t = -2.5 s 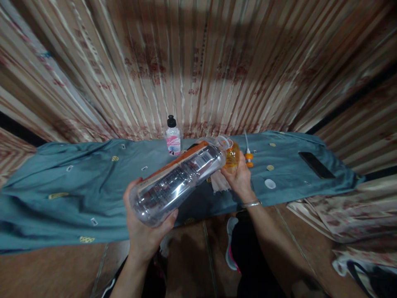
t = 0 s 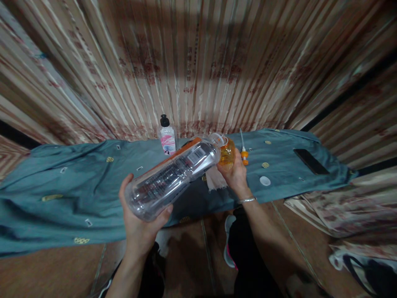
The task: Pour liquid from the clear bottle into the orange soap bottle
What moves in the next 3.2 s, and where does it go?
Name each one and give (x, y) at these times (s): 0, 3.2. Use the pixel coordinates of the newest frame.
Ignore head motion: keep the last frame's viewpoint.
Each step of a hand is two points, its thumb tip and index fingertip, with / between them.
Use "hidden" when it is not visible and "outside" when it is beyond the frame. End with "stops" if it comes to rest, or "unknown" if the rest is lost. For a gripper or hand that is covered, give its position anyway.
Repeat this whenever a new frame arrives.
left hand: (172, 206)/(133, 176) (178, 195)/(149, 177)

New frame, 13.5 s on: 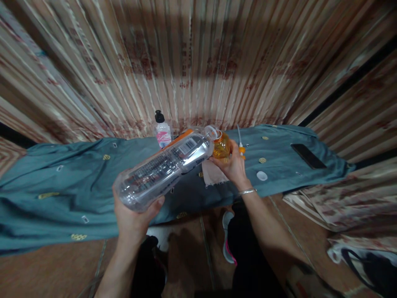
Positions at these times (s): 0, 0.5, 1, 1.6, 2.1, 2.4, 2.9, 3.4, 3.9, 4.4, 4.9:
large clear plastic bottle: hidden hidden (168, 171) (169, 173) (172, 170) (170, 170) (171, 169) (172, 170) (176, 170) stops
right hand: (208, 159)/(226, 139) (207, 161)/(218, 139) (207, 162)/(218, 137) (207, 162)/(219, 137) (209, 160)/(221, 139) (207, 161)/(220, 137) (208, 161)/(221, 137) stops

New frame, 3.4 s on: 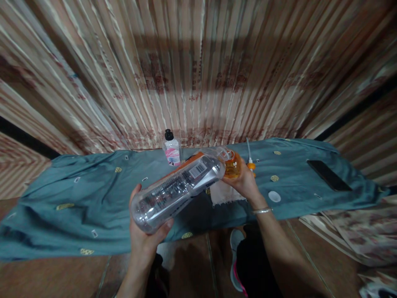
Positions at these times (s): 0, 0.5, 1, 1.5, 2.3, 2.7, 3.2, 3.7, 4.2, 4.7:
left hand: (174, 217)/(139, 186) (179, 216)/(148, 190) (181, 218)/(151, 192) (180, 219)/(149, 191) (181, 222)/(144, 189) (181, 222)/(142, 188) (179, 221)/(143, 189) stops

